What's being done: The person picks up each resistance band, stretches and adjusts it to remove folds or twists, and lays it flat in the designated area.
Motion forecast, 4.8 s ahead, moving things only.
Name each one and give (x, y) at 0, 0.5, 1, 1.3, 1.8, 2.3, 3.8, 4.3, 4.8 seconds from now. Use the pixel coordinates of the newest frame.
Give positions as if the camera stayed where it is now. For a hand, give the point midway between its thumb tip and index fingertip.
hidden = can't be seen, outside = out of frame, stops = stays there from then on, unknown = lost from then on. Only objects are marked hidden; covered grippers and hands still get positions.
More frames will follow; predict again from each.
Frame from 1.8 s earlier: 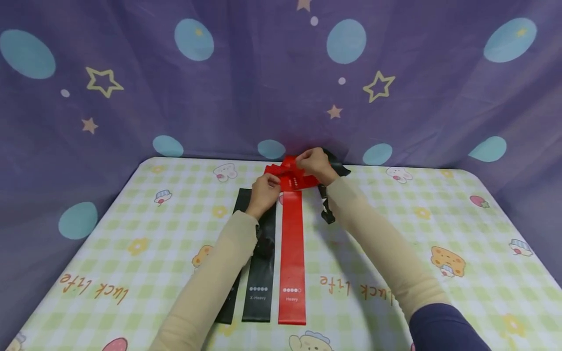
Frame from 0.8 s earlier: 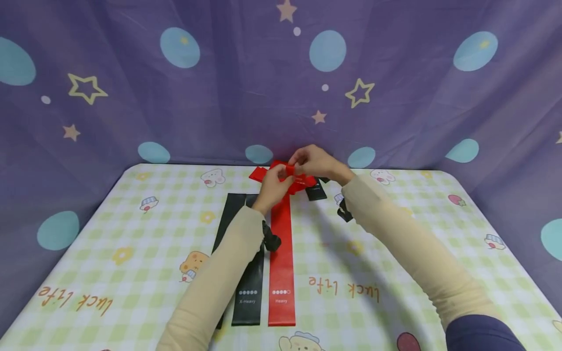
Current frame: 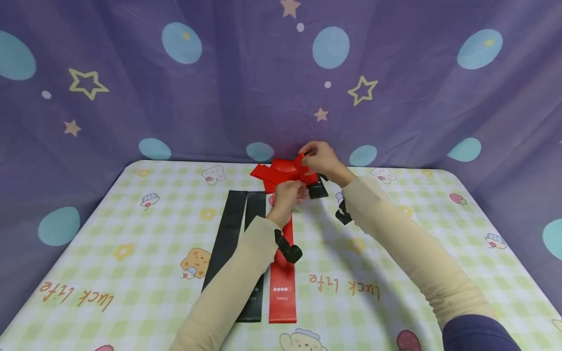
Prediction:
red resistance band: (292, 169) (293, 170) (300, 172) (305, 171) (311, 175) (311, 182) (307, 217) (305, 222) (303, 238)
left hand: (297, 182) (296, 178) (300, 175) (301, 174) (302, 172) (302, 172) (294, 168) (291, 171) (290, 186)
right hand: (295, 159) (307, 170) (312, 189) (315, 197) (316, 208) (318, 222) (316, 267) (313, 283) (310, 293)

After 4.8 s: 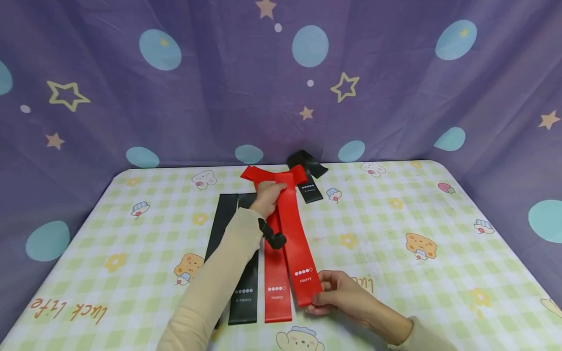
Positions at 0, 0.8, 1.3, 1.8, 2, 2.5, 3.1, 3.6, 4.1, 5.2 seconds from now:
red resistance band: (294, 237) (299, 245) (301, 245) (307, 243) (304, 248) (302, 251) (306, 257) stops
left hand: (279, 186) (284, 192) (286, 194) (290, 194) (289, 192) (287, 191) (286, 195) (295, 194) (300, 194) (304, 184)
right hand: (301, 292) (304, 297) (308, 300) (313, 301) (310, 307) (311, 315) (324, 269) (328, 222) (323, 188) (310, 187)

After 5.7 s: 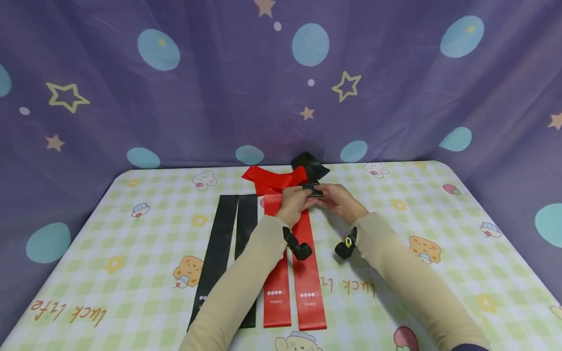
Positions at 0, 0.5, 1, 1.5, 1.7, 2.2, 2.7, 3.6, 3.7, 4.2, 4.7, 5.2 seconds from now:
black resistance band: (310, 167) (311, 169) (314, 174) (319, 181) (320, 184) (324, 195) (327, 203) (332, 220) (332, 224) (331, 238) (328, 248) (326, 251)
left hand: (303, 189) (305, 192) (313, 201) (316, 210) (317, 213) (319, 228) (324, 240) (337, 274) (338, 278) (340, 295) (339, 306) (334, 313)
right hand: (308, 187) (309, 184) (312, 179) (316, 172) (317, 171) (321, 167) (322, 162) (323, 163) (325, 167) (321, 179) (316, 188) (314, 188)

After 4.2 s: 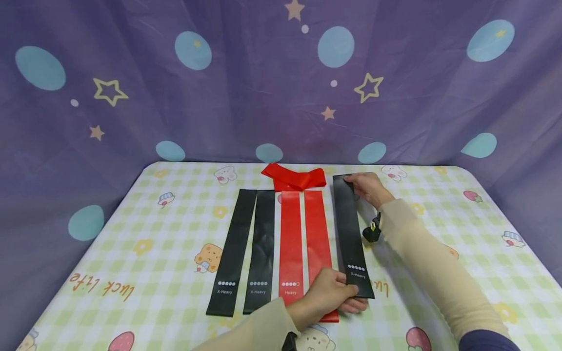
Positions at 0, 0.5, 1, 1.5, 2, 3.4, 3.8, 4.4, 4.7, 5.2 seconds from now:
black resistance band: (348, 234) (344, 244) stops
red resistance band: (295, 178) (295, 178) (295, 178) (295, 178) (295, 178) (295, 178) (291, 178) (290, 178) (290, 177) (291, 167)
left hand: (356, 289) (355, 300) (349, 306) (353, 317) (348, 316) (294, 202) (284, 188) (277, 185) (282, 188) (286, 177)
right hand: (338, 178) (333, 187) (331, 187) (333, 186) (337, 179) (309, 173) (300, 177) (295, 180) (292, 174) (291, 159)

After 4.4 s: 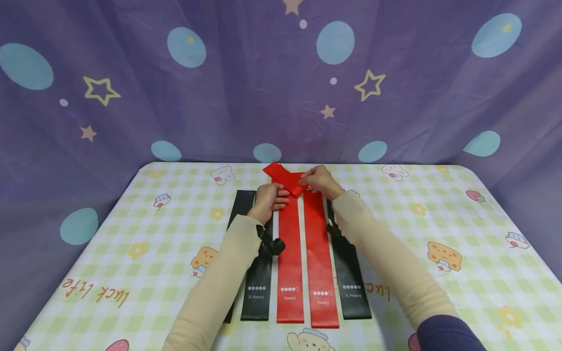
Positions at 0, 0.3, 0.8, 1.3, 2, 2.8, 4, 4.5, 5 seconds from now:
red resistance band: (289, 178) (289, 178) (290, 168) (289, 166) (295, 181) (309, 177) (330, 195) (339, 209) (352, 224)
left hand: (276, 185) (280, 189) (285, 178) (281, 167) (292, 202) (295, 206) (303, 232) (321, 249) (342, 269)
right hand: (294, 180) (291, 174) (290, 159) (291, 158) (291, 165) (315, 152) (344, 144) (347, 152) (350, 164)

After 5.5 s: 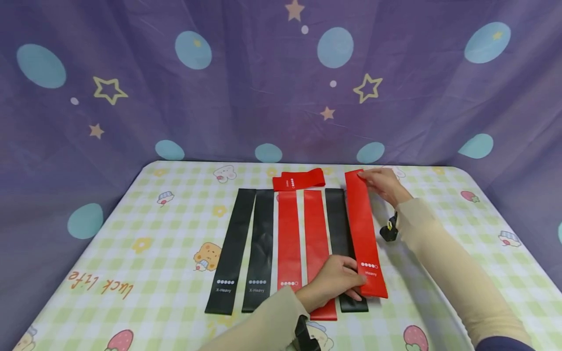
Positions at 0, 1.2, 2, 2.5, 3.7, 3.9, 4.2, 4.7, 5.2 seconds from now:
red resistance band: (363, 233) (370, 249) stops
left hand: (360, 277) (373, 298) (369, 295) (355, 273) (269, 183) (265, 178) (265, 176) (269, 179) (276, 168)
right hand: (352, 174) (356, 190) (357, 186) (344, 180) (317, 182) (315, 183) (312, 183) (306, 187) (294, 190)

